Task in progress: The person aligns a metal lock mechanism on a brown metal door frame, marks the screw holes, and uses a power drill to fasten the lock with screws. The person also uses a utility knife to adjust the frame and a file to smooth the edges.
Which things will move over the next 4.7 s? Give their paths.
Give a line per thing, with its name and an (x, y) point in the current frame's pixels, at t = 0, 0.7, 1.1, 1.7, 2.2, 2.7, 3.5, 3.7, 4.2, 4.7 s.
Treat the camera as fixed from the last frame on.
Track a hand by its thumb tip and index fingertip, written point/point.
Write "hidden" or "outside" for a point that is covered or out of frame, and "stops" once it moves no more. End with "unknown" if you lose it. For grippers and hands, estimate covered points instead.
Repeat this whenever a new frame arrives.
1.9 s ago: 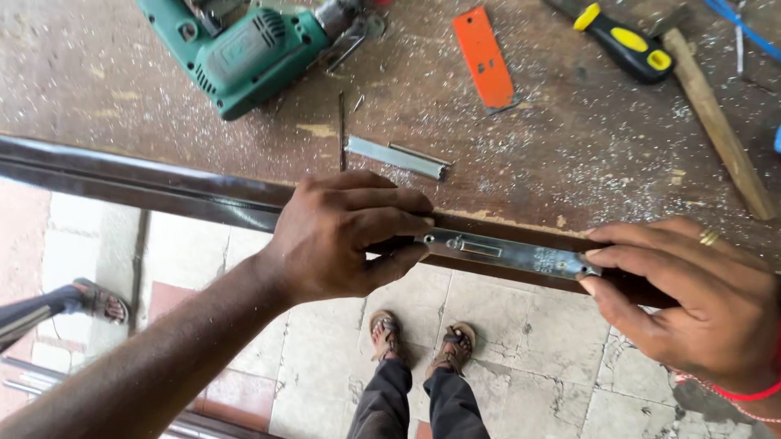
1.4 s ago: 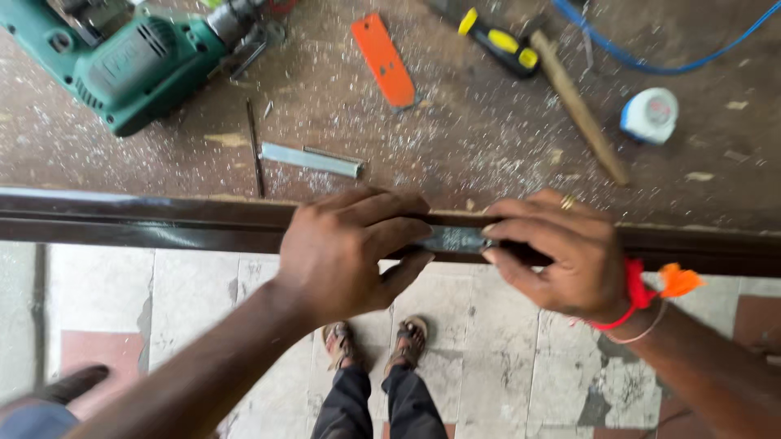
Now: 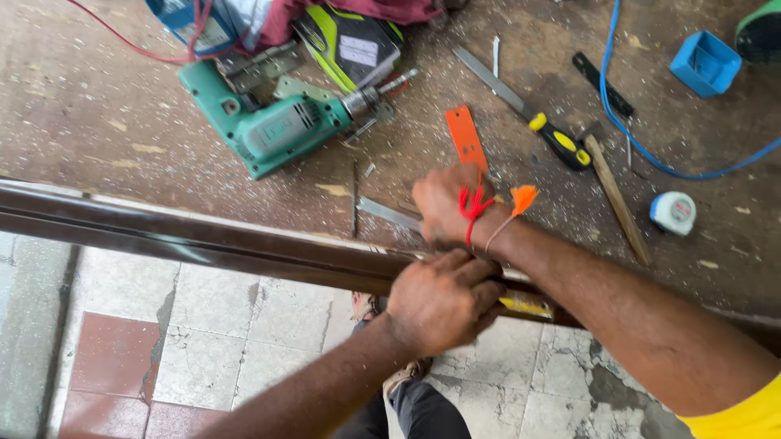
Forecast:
black mortise lock with metal faceplate: (503, 299) (513, 266) (537, 271) hidden hidden (484, 237) (554, 260) hidden hidden hidden
long steel nail: (479, 266) (613, 385) (584, 358) (600, 345) (537, 351) (536, 349) (531, 349) stops
left hand: (500, 312)/(495, 291) (487, 268)/(489, 257) (527, 276)/(526, 250) (536, 274)/(541, 231) (547, 270)/(550, 227) (548, 268)/(550, 225) (544, 267)/(544, 224) (537, 272)/(536, 229) (531, 269)/(528, 226) (531, 272)/(528, 229)
right hand: (436, 219)/(440, 205) (598, 350)/(604, 343) (593, 308)/(601, 319) (613, 302)/(630, 312) (554, 299)/(557, 318) (554, 295)/(556, 319) (549, 296)/(553, 319) (543, 298)/(550, 319) stops

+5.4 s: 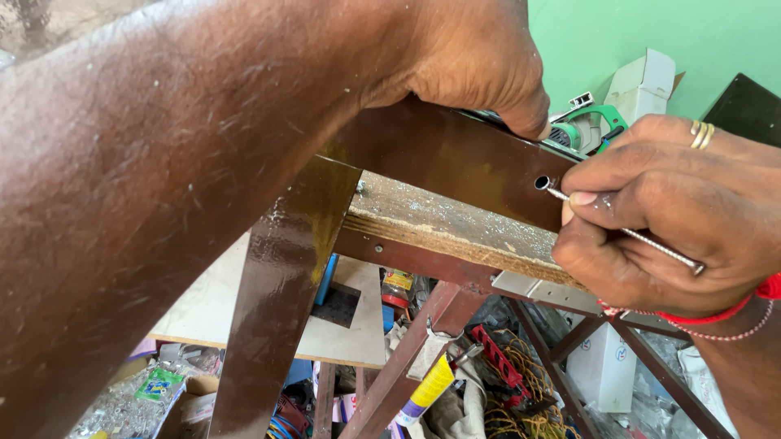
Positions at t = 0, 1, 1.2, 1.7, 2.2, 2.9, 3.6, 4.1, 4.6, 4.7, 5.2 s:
black mortise lock with metal faceplate: hidden hidden (456, 119) (449, 121) (503, 107) (381, 195) (376, 163) (371, 135) stops
long steel nail: (626, 229) (574, 68) (527, 69) (494, 72) (563, 34) (418, 171) hidden hidden hidden hidden hidden
green power drill with red cord: hidden outside outside outside outside outside outside outside outside outside (301, 3)
left hand: (527, 160)/(486, 113) (461, 95)/(463, 92) (458, 66)/(446, 71) outside (389, 56)/(383, 85) (405, 167)/(385, 150) outside (229, 48)/(238, 43) outside outside outside
right hand: (563, 199)/(603, 208) (542, 142)/(508, 113) (542, 146)/(497, 122) (512, 136)/(490, 123) (587, 61)/(525, 77) (422, 176)/(407, 147) (479, 79)/(436, 104) outside outside outside outside/(310, 19)

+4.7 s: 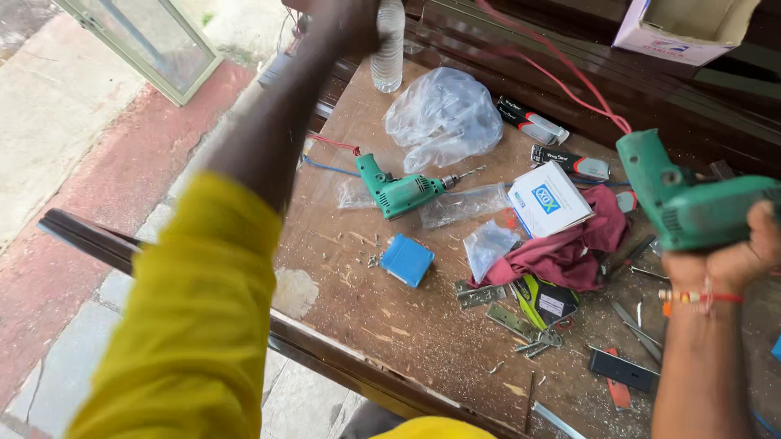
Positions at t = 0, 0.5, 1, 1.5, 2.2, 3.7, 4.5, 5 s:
green power drill with red cord: (708, 210) (617, 199) stops
blue cardboard box of screws: (406, 260) (406, 260) (410, 264) (434, 261) (452, 274) (452, 274) (467, 227) (472, 222)
left hand: (373, 60)/(382, 31) (347, 218)/(320, 195) (390, 242)/(392, 224) (465, 282)/(463, 248) (364, 244)/(372, 229) (417, 293)/(411, 297) (436, 272)/(435, 263) (468, 263)/(470, 255)
right hand: (761, 206)/(748, 184) (641, 157)/(623, 151) (421, 300)/(421, 239) (429, 281)/(450, 243) (383, 272)/(370, 237) (475, 258)/(475, 251) (463, 245)/(478, 197) (470, 258)/(468, 254)

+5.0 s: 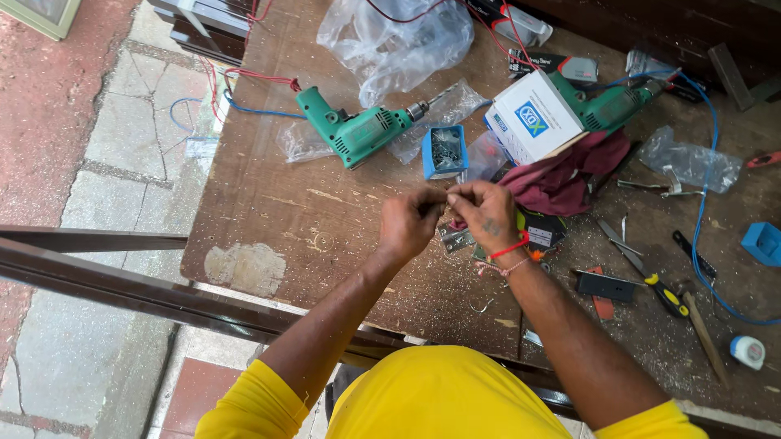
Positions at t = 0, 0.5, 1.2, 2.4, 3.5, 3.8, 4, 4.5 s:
green power drill with red cord: (367, 132) (369, 132) (278, 314) (362, 269) (335, 269) (330, 268) (327, 265) (336, 259)
maroon cloth: (567, 174) (567, 174) (567, 174) (567, 174) (577, 167) (610, 172) (639, 176) (702, 184)
left hand: (444, 201)/(446, 192) (394, 140)/(393, 102) (252, 253)/(267, 250) (386, 283)/(379, 270) (369, 268)/(360, 283) (363, 263)/(352, 277) (361, 262)/(352, 275) (367, 260)/(355, 274)
right hand: (446, 195)/(443, 191) (472, 145)/(474, 141) (365, 367)/(347, 292) (394, 307)/(391, 276) (613, 162)/(613, 149) unknown

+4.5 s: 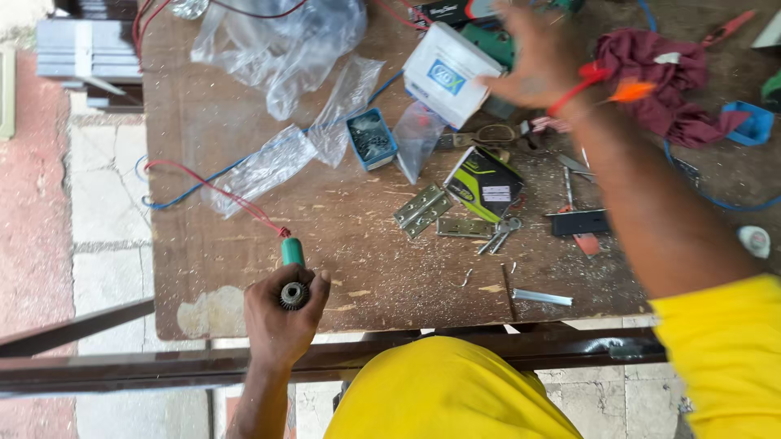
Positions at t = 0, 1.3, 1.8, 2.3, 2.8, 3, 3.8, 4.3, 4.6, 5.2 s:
green power drill with red cord: (293, 283) (299, 281) (328, 260) (322, 253) (273, 345) (264, 337) (308, 320) (300, 323) (300, 315) (630, 234)
left hand: (321, 275)/(313, 293) (330, 268)/(320, 288) (363, 249)/(349, 260) (358, 244)/(347, 244) (185, 296)/(183, 337) (152, 291)/(163, 337) (275, 266)/(265, 289) (258, 279)/(246, 305) (244, 259)/(234, 291) (375, 128)/(372, 137)

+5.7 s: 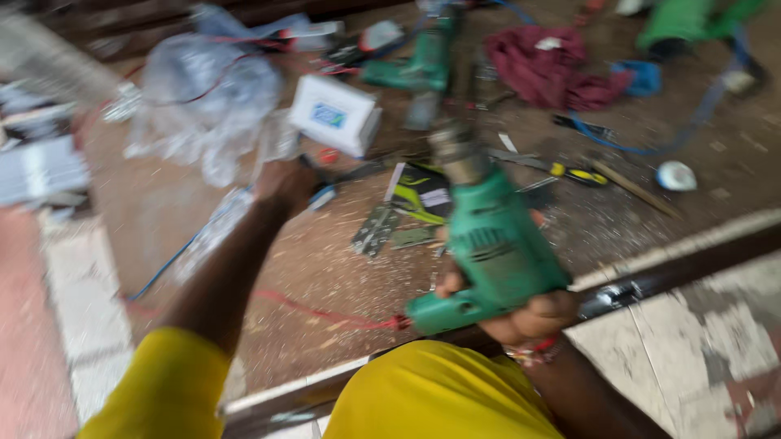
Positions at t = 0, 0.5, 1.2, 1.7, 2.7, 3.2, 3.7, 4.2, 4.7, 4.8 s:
green power drill with red cord: (498, 250) (473, 275) (569, 321) (780, 435) (622, 425) (617, 420) (616, 419) (625, 424) (617, 414) (622, 417)
left hand: (314, 185)/(317, 184) (296, 161)/(299, 156) (412, 218)/(420, 217) (662, 306)/(652, 287) (579, 308)/(587, 262) (579, 309)/(591, 266) (582, 310)/(592, 269) (572, 302)/(589, 266) stops
right hand: (543, 307)/(474, 220) (519, 331)/(464, 233) (608, 368)/(583, 273) outside outside/(623, 401) outside/(616, 396) outside/(615, 394) outside/(624, 395) outside/(615, 387) outside/(618, 386)

